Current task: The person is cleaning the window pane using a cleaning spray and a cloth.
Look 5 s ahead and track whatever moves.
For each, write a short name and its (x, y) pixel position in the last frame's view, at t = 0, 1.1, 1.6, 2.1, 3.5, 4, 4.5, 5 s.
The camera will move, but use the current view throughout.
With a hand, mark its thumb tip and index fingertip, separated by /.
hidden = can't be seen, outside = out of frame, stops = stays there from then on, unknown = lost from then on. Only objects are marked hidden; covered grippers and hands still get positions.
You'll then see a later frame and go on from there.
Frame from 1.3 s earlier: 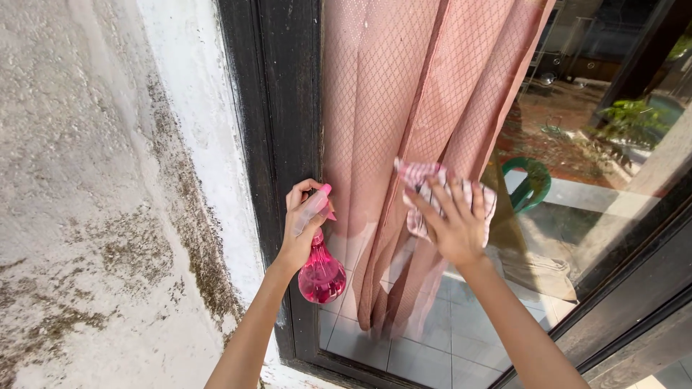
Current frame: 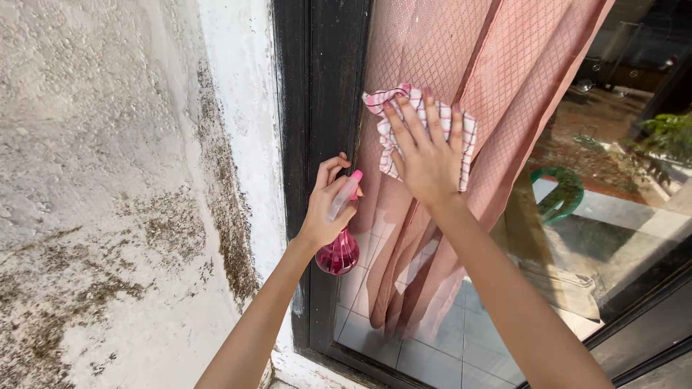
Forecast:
pink spray bottle: (338, 231) (333, 233) (336, 231) (343, 234) (355, 237) (359, 238) (375, 253) (396, 256)
pink and white checked cloth: (424, 136) (394, 219) (404, 271) (528, 226) (505, 199) (547, 287) (555, 217) (539, 283)
left hand: (352, 204)/(358, 193) (343, 204)/(347, 196) (344, 203)/(350, 199) (351, 203)/(354, 187) (365, 206)/(366, 199) (371, 205)/(370, 199) (392, 221)/(393, 212) (422, 231)/(426, 211)
right hand: (392, 148)/(390, 105) (372, 229)/(362, 198) (394, 288)/(372, 265) (492, 228)/(505, 199) (472, 203)/(492, 169) (527, 299)/(528, 268) (527, 215)/(575, 190) (515, 293)/(521, 261)

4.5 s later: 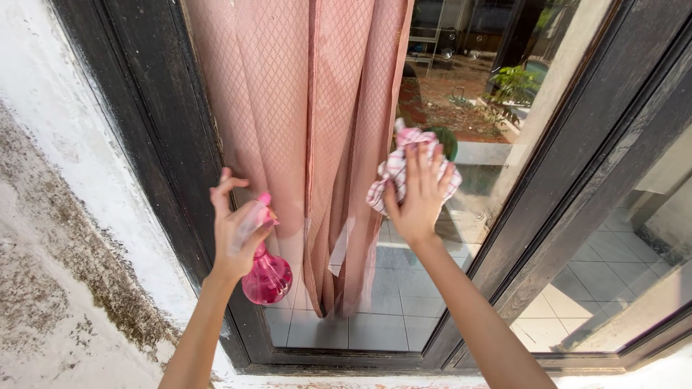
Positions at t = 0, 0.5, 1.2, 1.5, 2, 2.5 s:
pink spray bottle: (264, 259) (288, 255) (294, 250) (299, 250) (306, 254) (318, 249)
pink and white checked cloth: (414, 173) (427, 233) (421, 173) (412, 230) (480, 189) (415, 203)
left hand: (271, 222)/(271, 212) (306, 222)/(306, 201) (304, 215)/(303, 199) (304, 216)/(308, 199) (307, 221)/(314, 197) (329, 216)/(336, 199)
right hand: (394, 178)/(420, 145) (413, 249)/(408, 220) (400, 182)/(425, 149) (393, 246)/(382, 219) (457, 197)/(489, 164) (397, 218)/(397, 183)

